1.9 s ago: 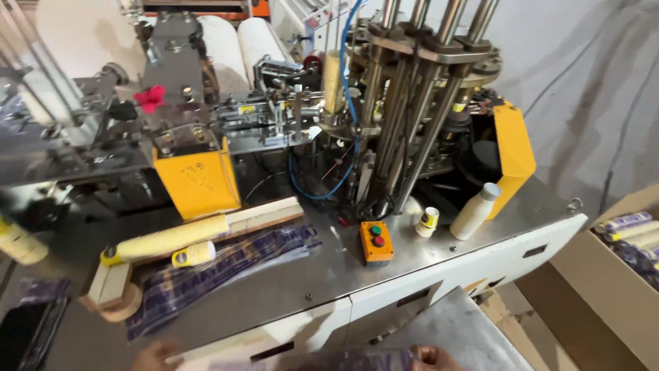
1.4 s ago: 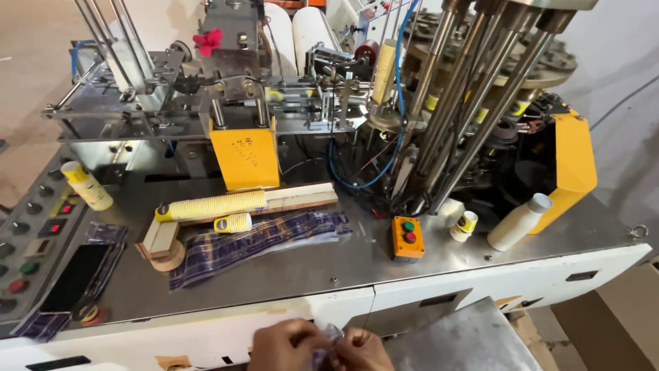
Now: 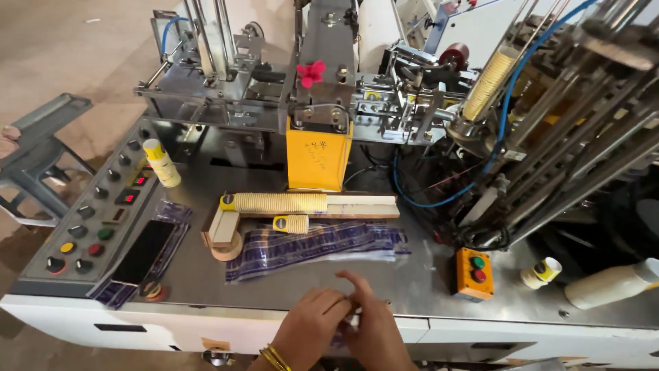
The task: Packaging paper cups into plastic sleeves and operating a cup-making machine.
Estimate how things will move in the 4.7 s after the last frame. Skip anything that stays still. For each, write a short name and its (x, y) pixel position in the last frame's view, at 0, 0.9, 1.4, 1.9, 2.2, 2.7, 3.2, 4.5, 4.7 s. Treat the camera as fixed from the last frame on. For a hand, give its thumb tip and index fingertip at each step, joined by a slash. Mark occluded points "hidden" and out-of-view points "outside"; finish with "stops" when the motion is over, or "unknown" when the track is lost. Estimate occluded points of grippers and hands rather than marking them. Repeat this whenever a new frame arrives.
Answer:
long stack of yellow paper cups: (275, 203) (275, 203) (275, 203) (278, 207) (289, 211) (291, 218) (296, 247) (406, 343) (409, 340)
clear plastic sleeve with purple print: (345, 332) (346, 325) (381, 312) (343, 286) (325, 252) (322, 237) hidden (434, 239) (436, 244)
left hand: (340, 320)/(348, 304) (344, 303)/(341, 299) (337, 347)/(344, 342) (241, 217)/(245, 203) (234, 207)/(239, 197) (246, 227)/(252, 214) (308, 200)/(323, 189) (434, 281)/(440, 252) (432, 284)/(431, 259)
right hand: (344, 321)/(343, 277) (357, 301)/(357, 298) (407, 286)/(403, 281) (332, 219)/(335, 219) (329, 218)/(326, 217) (344, 232)/(347, 235) (386, 303)/(403, 300) (460, 252)/(466, 254) (463, 273)/(469, 281)

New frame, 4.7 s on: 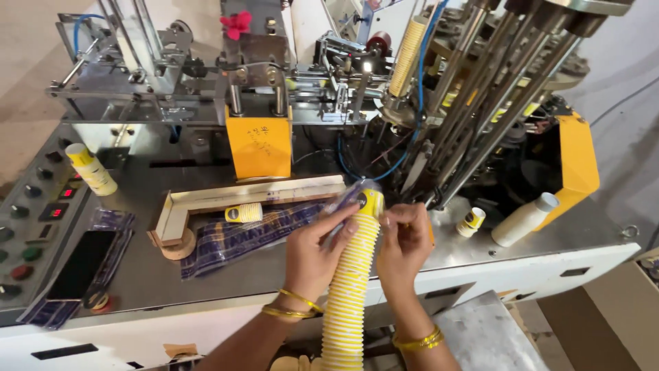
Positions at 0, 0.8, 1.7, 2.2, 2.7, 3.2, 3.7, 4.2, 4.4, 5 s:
long stack of yellow paper cups: (348, 283) (322, 333) (360, 267) (338, 247) (357, 256) (383, 276) (341, 337) (319, 321) (310, 314) (283, 294)
clear plastic sleeve with purple print: (356, 192) (326, 334) (361, 263) (338, 241) (357, 250) (380, 248) (338, 318) (316, 290) (307, 298) (291, 286)
left hand: (354, 224)/(353, 204) (314, 315)/(298, 313) (373, 205)/(354, 204) (371, 163)/(348, 163) (378, 176)/(354, 172) (341, 91)/(332, 96) (298, 268)/(300, 280) (306, 294)/(308, 294) (291, 297)/(302, 292) (279, 263)/(278, 252)
right hand: (383, 214)/(388, 219) (342, 302)/(353, 310) (397, 210)/(401, 211) (398, 179)/(396, 170) (395, 188)/(398, 183) (449, 108)/(440, 114) (374, 267)/(374, 263) (323, 314)/(321, 304) (313, 296)/(319, 290) (295, 283)/(301, 278)

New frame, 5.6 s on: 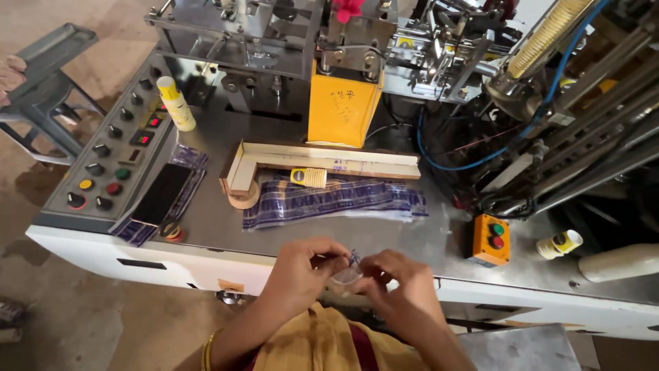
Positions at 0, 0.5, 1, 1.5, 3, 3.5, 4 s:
long stack of yellow paper cups: (343, 282) (314, 277) (283, 280) outside hidden hidden hidden
clear plastic sleeve with purple print: (345, 276) (315, 271) (282, 276) outside hidden hidden hidden
long stack of yellow paper cups: (546, 36) (546, 36) (546, 36) (546, 36) (546, 36) outside outside
left hand: (344, 263)/(347, 256) (310, 245)/(316, 240) (286, 291)/(289, 261) (36, 236)/(19, 206) unknown
right hand: (358, 275)/(368, 263) (337, 271)/(347, 277) (309, 277)/(311, 283) (348, 262)/(341, 253) (513, 163)/(518, 131) outside outside

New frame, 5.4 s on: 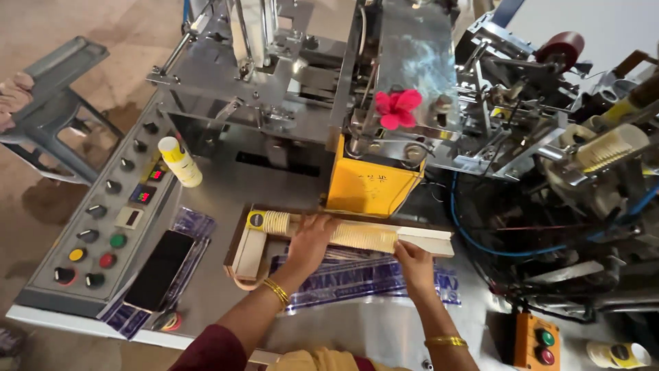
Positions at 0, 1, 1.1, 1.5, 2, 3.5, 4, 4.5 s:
long stack of yellow paper cups: (329, 231) (305, 230) (305, 227) (306, 227) (310, 227) (305, 232) (346, 239) (346, 239)
few nested yellow paper cups: hidden hidden (369, 236) (381, 254) (341, 261) (315, 249) stops
short stack of yellow paper cups: (610, 147) (610, 147) (610, 147) (610, 147) (610, 147) (610, 147) (641, 146) outside
left hand: (325, 235)/(338, 221) (359, 242)/(360, 217) (359, 242)/(360, 217) (371, 258)/(370, 222) (347, 277)/(352, 251) (354, 270)/(368, 244) outside outside
right hand: (396, 244)/(394, 241) (368, 236)/(364, 237) (378, 236)/(378, 235) (397, 256)/(396, 257) (402, 265)/(405, 260) (399, 320)/(402, 306) unknown

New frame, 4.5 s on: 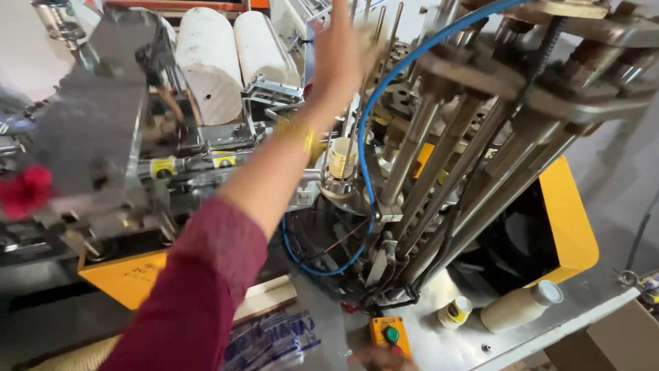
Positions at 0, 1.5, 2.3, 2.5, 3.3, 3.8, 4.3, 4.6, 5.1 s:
long stack of yellow paper cups: (77, 358) (94, 343) (107, 343) stops
short stack of yellow paper cups: (362, 46) (210, 305) (272, 314) (237, 347) hidden hidden hidden hidden hidden
clear plastic sleeve with purple print: hidden hidden hidden hidden outside (195, 370) (187, 356) (193, 355) outside
left hand: (381, 68)/outside (173, 327)/(164, 305) (139, 357)/(129, 338) outside/(123, 360) outside outside outside outside/(121, 363) outside/(112, 370)
right hand: (364, 363)/(362, 352) (215, 306)/(215, 302) (267, 315)/(267, 318) (232, 347)/(232, 349) outside outside outside/(179, 357) (253, 319)/(248, 312) (181, 343)/(179, 330)

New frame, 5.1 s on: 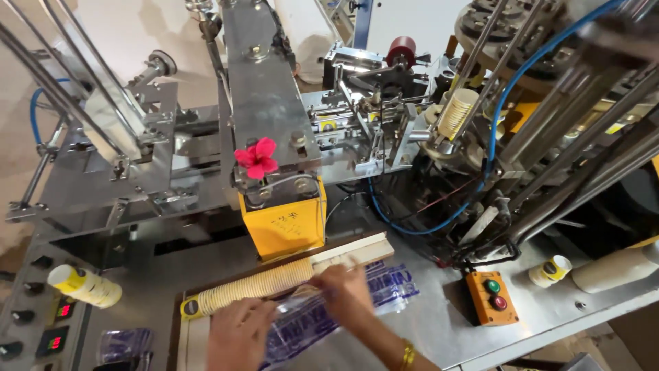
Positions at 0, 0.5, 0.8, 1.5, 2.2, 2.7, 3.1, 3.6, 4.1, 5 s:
clear plastic sleeve with purple print: (301, 314) (323, 279) (394, 262) (308, 324) outside (340, 361) outside outside outside (365, 346)
left hand: (272, 313)/(269, 306) (234, 325)/(236, 318) (266, 324)/(244, 293) (250, 366)/(234, 334) outside outside outside outside outside (220, 313)/(219, 299)
right hand: (317, 291)/(316, 279) (420, 232)/(412, 223) (455, 237)/(465, 218) (308, 334)/(299, 321) (379, 312)/(374, 304) (461, 332)/(453, 343) outside outside outside (340, 263)/(338, 264)

